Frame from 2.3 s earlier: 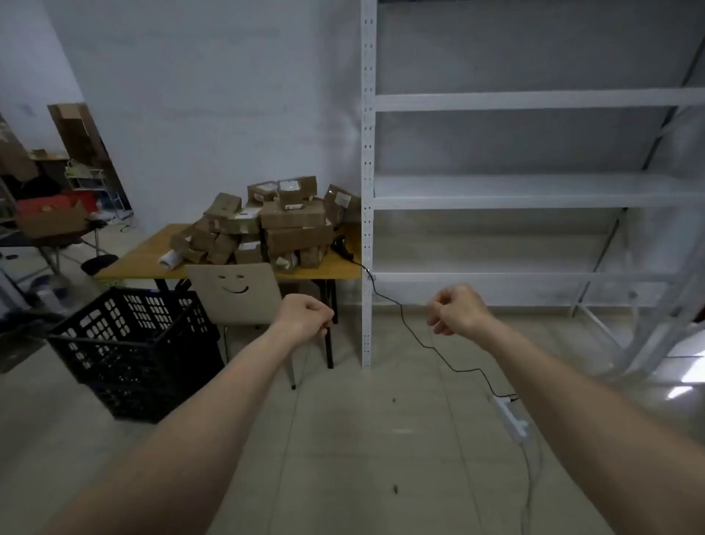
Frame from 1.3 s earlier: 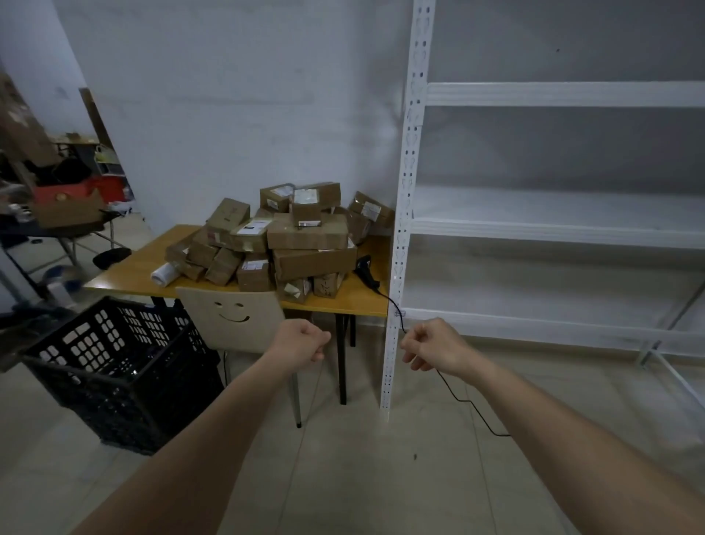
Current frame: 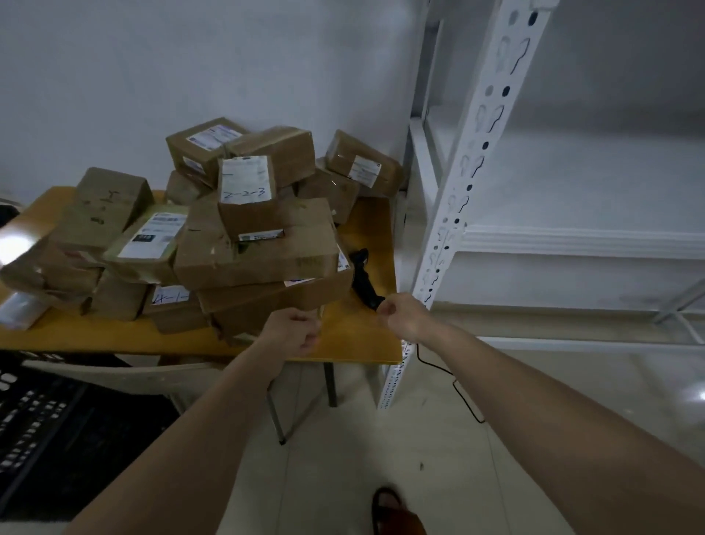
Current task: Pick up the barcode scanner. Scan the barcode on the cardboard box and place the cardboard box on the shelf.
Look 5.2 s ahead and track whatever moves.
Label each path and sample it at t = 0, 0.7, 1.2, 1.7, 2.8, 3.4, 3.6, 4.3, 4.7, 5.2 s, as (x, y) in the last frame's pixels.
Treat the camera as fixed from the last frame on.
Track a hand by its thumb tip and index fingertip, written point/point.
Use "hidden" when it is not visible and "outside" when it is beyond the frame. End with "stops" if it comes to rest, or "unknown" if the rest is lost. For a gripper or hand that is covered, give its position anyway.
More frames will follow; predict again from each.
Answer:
black barcode scanner: (362, 279) (362, 279) (361, 282) (362, 300) (374, 230) (368, 214) (369, 213) (335, 213) (336, 179) (326, 192)
small cardboard box marked 2-2-3: (249, 196) (249, 196) (249, 196) (249, 196) (249, 196) (247, 190) (246, 192) (292, 219) (267, 183) (252, 181)
left hand: (315, 330)/(315, 329) (343, 323)/(343, 327) (333, 328)/(332, 331) (328, 328)/(328, 331) (307, 247)/(311, 248) (242, 190)/(209, 200) (225, 176)/(175, 191) (294, 220)/(270, 230) (276, 208)/(256, 193) (265, 203)/(235, 183)
right hand: (374, 316)/(375, 312) (365, 304)/(368, 295) (368, 309)/(377, 293) (355, 321)/(367, 303) (343, 233)/(355, 241) (335, 212)/(345, 222) (335, 209)/(340, 219) (294, 206)/(303, 204) (296, 180)/(307, 160) (293, 194)/(298, 201)

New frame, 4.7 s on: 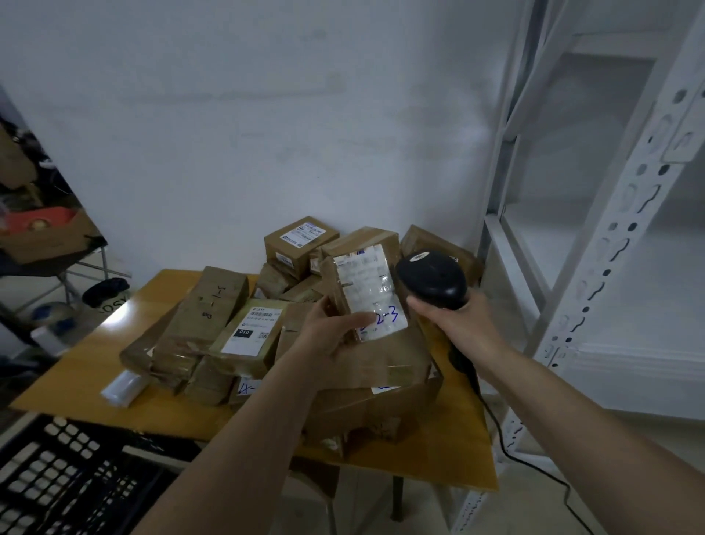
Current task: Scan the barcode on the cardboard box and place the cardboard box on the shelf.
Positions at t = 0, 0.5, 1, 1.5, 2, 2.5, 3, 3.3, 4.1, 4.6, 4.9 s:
black barcode scanner: (438, 296) (431, 312) (443, 316) (504, 322) outside outside outside outside outside outside outside
small cardboard box marked 2-2-3: (365, 292) (349, 288) (352, 289) (399, 310) (655, 293) outside outside outside outside outside outside
left hand: (379, 323)/(353, 300) (365, 314)/(333, 290) (369, 314)/(330, 289) (403, 344)/(376, 302) outside/(601, 273) outside outside outside outside outside outside
right hand: (405, 302)/(416, 283) (404, 318)/(410, 326) (414, 322)/(424, 344) (469, 325)/(483, 358) outside outside outside outside outside outside outside

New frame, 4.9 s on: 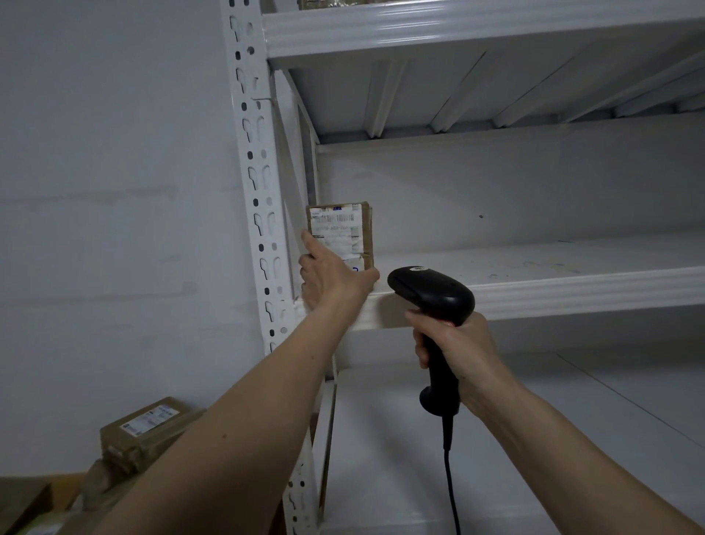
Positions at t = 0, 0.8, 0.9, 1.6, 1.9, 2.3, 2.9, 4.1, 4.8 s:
black barcode scanner: (437, 320) (409, 340) (407, 347) (419, 401) (293, 501) (192, 504) (203, 464) (197, 462) outside
small cardboard box marked 2-2-3: (340, 240) (355, 244) (355, 245) (345, 252) stops
taped cardboard box with 150 label: (176, 431) (176, 431) (176, 431) (176, 431) (176, 431) (176, 431) (167, 438) (161, 438) (161, 509)
left hand: (377, 272)/(302, 233) (371, 281)/(329, 255) (373, 285)/(323, 259) (362, 356)/(309, 315) (247, 531)/(222, 498) outside/(122, 518) (173, 450)/(124, 427) (130, 456)/(180, 440) outside/(174, 509)
right hand: (407, 318)/(412, 330) (376, 341)/(379, 346) (376, 348)/(378, 351) (382, 397)/(389, 410) (258, 508)/(267, 525) (163, 511)/(170, 525) (181, 468)/(185, 472) (171, 461)/(176, 467) outside

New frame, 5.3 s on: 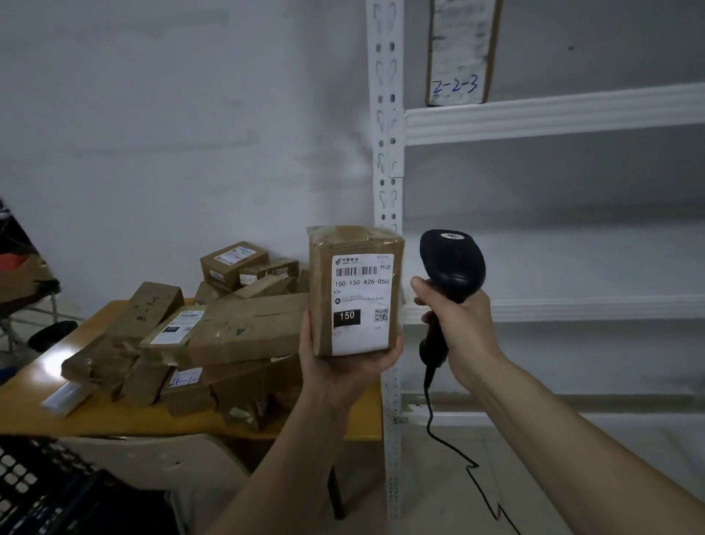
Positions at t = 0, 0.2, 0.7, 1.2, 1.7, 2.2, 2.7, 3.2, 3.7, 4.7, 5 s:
black barcode scanner: (448, 281) (474, 287) (568, 243) (666, 115) (662, 87) (614, 108) (612, 119) (636, 109) (643, 109) (635, 118) (632, 120)
taped cardboard box with 150 label: (355, 290) (384, 293) (464, 231) (552, 76) (550, 34) (511, 42) (513, 48) (538, 38) (552, 33) (507, 45) (523, 45)
left hand: (324, 303)/(370, 297) (350, 306)/(399, 304) (418, 241)/(428, 243) (580, 88)/(488, 71) outside (560, 51)/(496, 8) (558, 69)/(498, 15) (552, 72)/(537, 6) (562, 70)/(550, 3) (561, 59)/(486, 48) (568, 53)/(492, 43)
right hand: (411, 281)/(419, 276) (432, 286)/(440, 274) (506, 252)/(514, 229) (611, 106)/(621, 95) (622, 74)/(634, 69) (582, 101)/(580, 102) (576, 117)/(578, 117) (604, 103)/(601, 106) (608, 104)/(608, 105) (601, 113)/(603, 113) (598, 114)/(599, 115)

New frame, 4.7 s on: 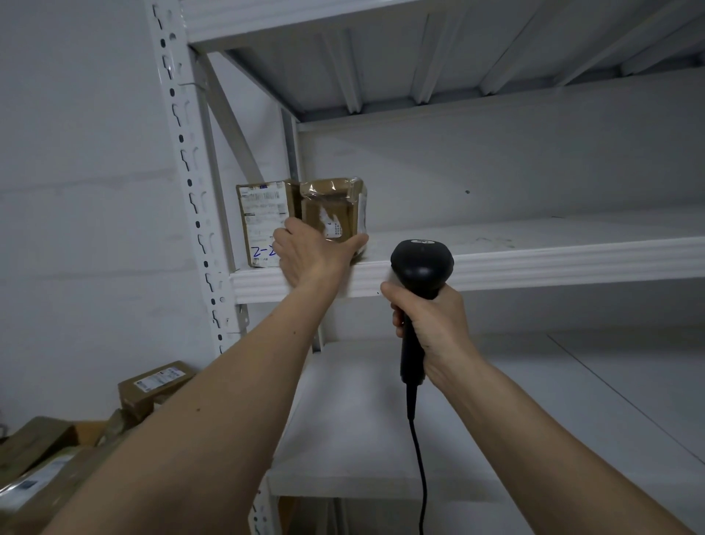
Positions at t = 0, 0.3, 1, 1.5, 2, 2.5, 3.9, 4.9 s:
black barcode scanner: (419, 293) (416, 295) (361, 324) (198, 468) (162, 475) (168, 466) (173, 432) (115, 443)
taped cardboard box with 150 label: (334, 214) (348, 214) (349, 234) stops
large flat cardboard box with 220 label: (72, 480) (72, 480) (72, 480) (72, 480) (72, 480) (88, 484) (90, 433) (56, 500)
left hand: (364, 231)/(299, 221) (367, 227)/(303, 217) (287, 260)/(292, 289) (178, 450)/(180, 465) (91, 468)/(88, 483) (51, 488)/(31, 483) (88, 478)/(73, 440) (70, 469)/(79, 421)
right hand: (381, 289)/(392, 287) (378, 290)/(388, 287) (326, 330)/(330, 338) (165, 483)/(175, 495) (135, 479)/(144, 481) (146, 464)/(166, 453) (155, 413)/(174, 417) (82, 488)/(108, 446)

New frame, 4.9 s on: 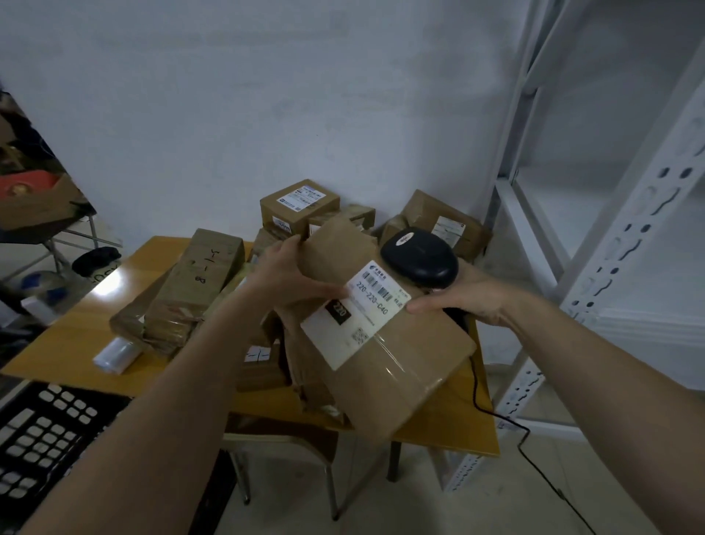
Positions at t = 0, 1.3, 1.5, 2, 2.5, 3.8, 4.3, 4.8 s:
black barcode scanner: (424, 267) (418, 268) (420, 269) (470, 316) outside outside outside (587, 376)
large flat cardboard box with 220 label: (369, 325) (326, 256) (324, 260) (410, 366) outside outside outside outside
left hand: (346, 291)/(306, 236) (300, 269)/(268, 256) (298, 272)/(267, 259) (362, 333)/(355, 296) outside/(618, 299) outside/(657, 265) (693, 307)/(629, 284) (471, 389)/(441, 373)
right hand: (411, 317)/(398, 269) (390, 274)/(398, 285) (390, 277)/(402, 291) (446, 338)/(451, 348) outside outside outside (546, 382)/(563, 390)

